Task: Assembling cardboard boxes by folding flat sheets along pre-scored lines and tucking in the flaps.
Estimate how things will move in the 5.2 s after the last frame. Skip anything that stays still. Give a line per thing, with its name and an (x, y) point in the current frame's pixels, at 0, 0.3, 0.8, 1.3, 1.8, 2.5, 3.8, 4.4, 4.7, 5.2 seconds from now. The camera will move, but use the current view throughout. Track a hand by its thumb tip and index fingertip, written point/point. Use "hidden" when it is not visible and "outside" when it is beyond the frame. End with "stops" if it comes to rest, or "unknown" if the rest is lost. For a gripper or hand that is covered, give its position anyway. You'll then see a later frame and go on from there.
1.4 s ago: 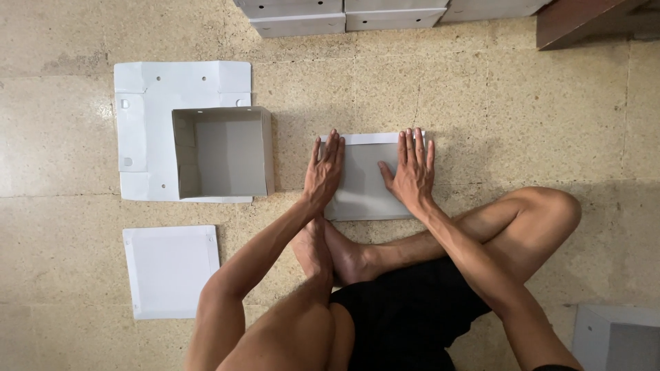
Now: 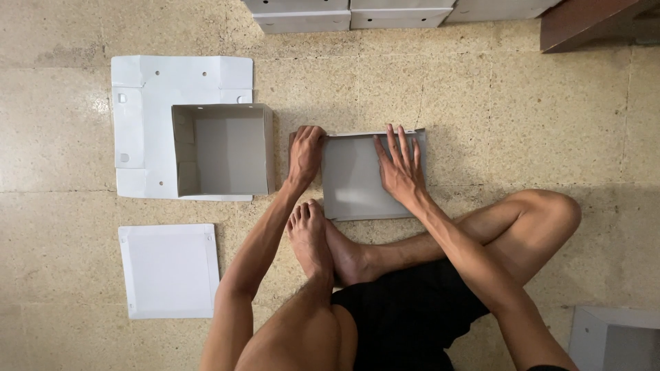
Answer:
grey cardboard box lid: (374, 175) (373, 177) (375, 177) (375, 179) (375, 180) (374, 164) (352, 142) (352, 137) (354, 134) (376, 117)
left hand: (325, 138)/(325, 137) (327, 142)/(326, 142) (335, 141)/(337, 139) (325, 141)/(333, 137) (329, 139)/(335, 133) (367, 104)/(370, 101) (389, 190)/(388, 185) (391, 189)/(387, 183) (375, 186)/(374, 175) (355, 199)/(354, 194)
right hand: (383, 161)/(376, 139) (382, 162)/(377, 136) (414, 143)/(417, 120) (424, 140)/(424, 138) (420, 140)/(416, 133) (425, 153)/(426, 151) (392, 174)/(399, 178) (398, 168)/(400, 171) (401, 171)/(408, 162) (415, 158)/(428, 152)

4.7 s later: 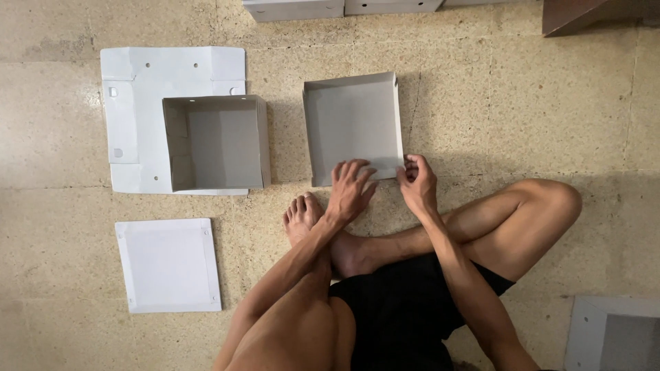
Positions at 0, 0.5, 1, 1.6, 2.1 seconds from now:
grey cardboard box lid: (353, 129) (375, 111) (369, 134) (385, 173) (383, 173)
left hand: (374, 181)/(373, 171) (353, 195)/(352, 190) (336, 152)/(342, 142) (353, 153)/(337, 127) (343, 149)/(347, 126)
right hand: (400, 167)/(408, 158) (415, 153)/(428, 147) (418, 146)/(419, 129) (440, 122)/(438, 107) (421, 141)/(427, 131)

